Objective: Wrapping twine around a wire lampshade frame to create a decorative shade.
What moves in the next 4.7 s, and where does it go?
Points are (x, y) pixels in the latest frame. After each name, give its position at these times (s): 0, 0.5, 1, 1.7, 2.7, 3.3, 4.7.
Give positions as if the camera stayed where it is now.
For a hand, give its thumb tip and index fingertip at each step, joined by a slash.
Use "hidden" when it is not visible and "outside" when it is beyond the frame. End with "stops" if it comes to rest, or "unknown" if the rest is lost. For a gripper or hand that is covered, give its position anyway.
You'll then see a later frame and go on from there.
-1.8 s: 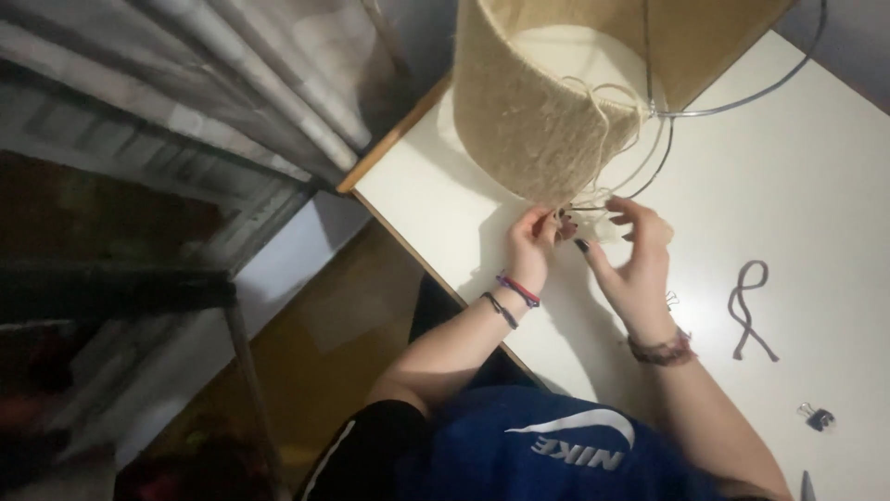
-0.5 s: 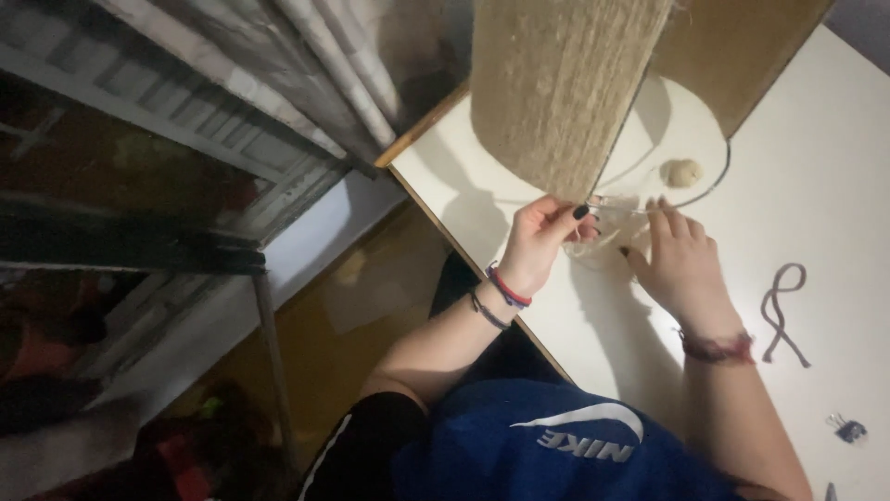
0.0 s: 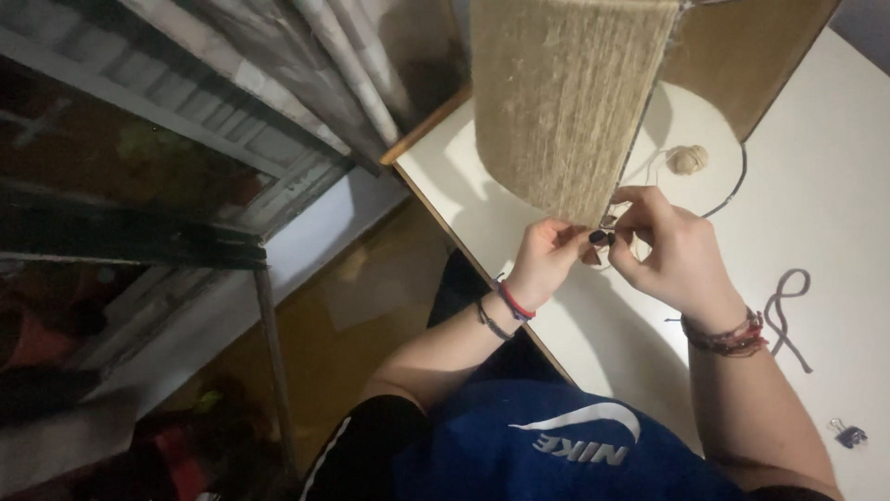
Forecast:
twine-wrapped wire lampshade frame: (612, 90) (634, 91) (629, 108) (633, 113) (655, 141) (641, 122) (637, 103)
left hand: (599, 233)/(601, 245) (575, 274)/(563, 257) (628, 208)/(621, 190) (589, 168)/(584, 183) (666, 192)/(656, 202) (544, 290)/(556, 301) (569, 253)/(573, 275)
right hand: (623, 243)/(619, 202) (595, 257)/(594, 235) (628, 160)/(618, 155) (627, 152)/(621, 111) (666, 229)/(683, 215) (711, 185)/(721, 174) (734, 201)/(707, 183)

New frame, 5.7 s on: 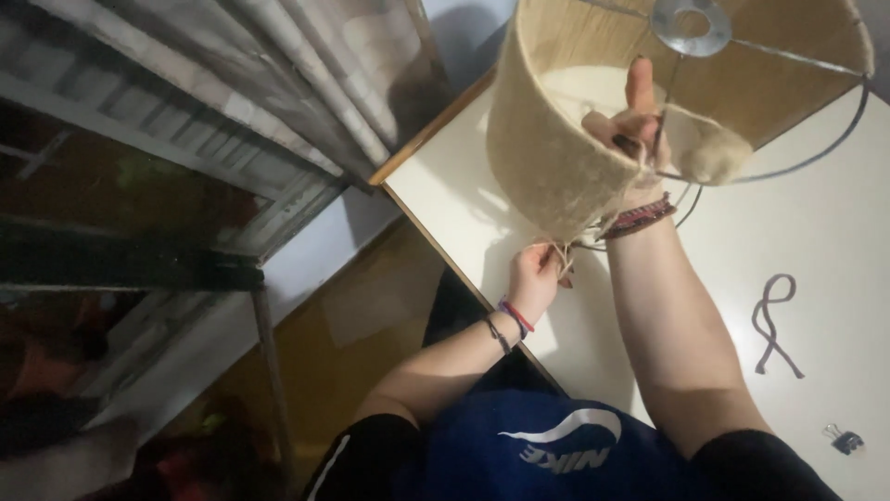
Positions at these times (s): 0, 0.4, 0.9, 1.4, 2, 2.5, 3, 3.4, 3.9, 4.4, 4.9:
twine-wrapped wire lampshade frame: (633, 104) (624, 89) (629, 100) (629, 106) (628, 107) (620, 103) (614, 105) (616, 104) (618, 109) (619, 122) (618, 121)
small ball of jute twine: (715, 153) (676, 127) (615, 86) (615, 86) (615, 86) (615, 86) (615, 86) (615, 86) (615, 86) (596, 109) (672, 134)
left hand: (559, 250)/(571, 258) (558, 231)/(561, 245) (563, 238)/(572, 242) (592, 245)/(598, 253) (549, 244)/(570, 216) (576, 245)/(579, 244) (589, 242)/(587, 249) (586, 237)/(580, 249) (568, 256)/(566, 269) (550, 267)/(551, 279) (552, 266)/(556, 269)
right hand: (656, 126)/(635, 62) (680, 214)/(661, 178) (687, 228)/(678, 212) (626, 218)/(621, 236) (622, 223)/(631, 238) (607, 230)/(623, 241) (608, 231)/(619, 243) (621, 229)/(614, 239) (703, 255)/(688, 233) (593, 133)/(587, 116) (684, 190)/(693, 144)

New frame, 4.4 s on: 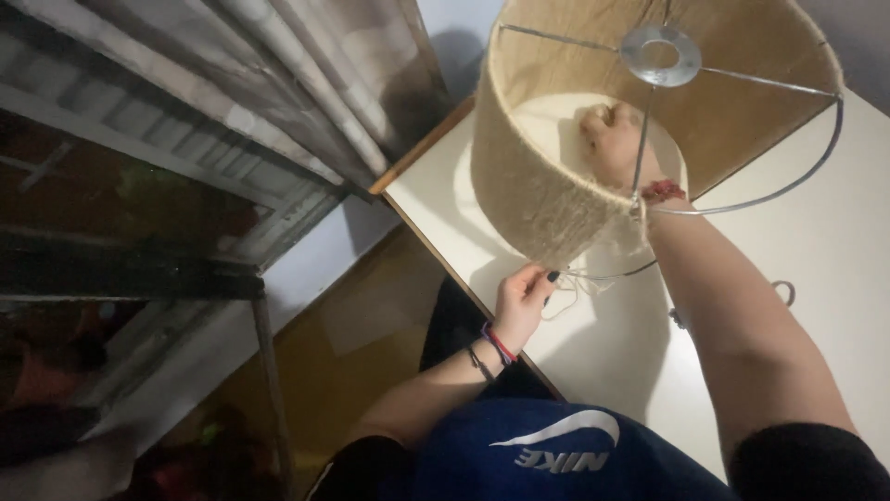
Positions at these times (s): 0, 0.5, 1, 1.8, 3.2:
twine-wrapped wire lampshade frame: (619, 132) (618, 131) (623, 125) (620, 126) (614, 112)
small ball of jute twine: (597, 120) (677, 151) (754, 201) (802, 159) (627, 335)
left hand: (552, 276)/(553, 288) (554, 274)/(558, 278) (557, 267)/(564, 269) (557, 263)/(562, 268) (556, 250)/(562, 250)
right hand: (593, 142)/(587, 126) (686, 200)/(694, 155) (781, 191)/(744, 173) (797, 170)/(782, 113) (638, 349)/(624, 341)

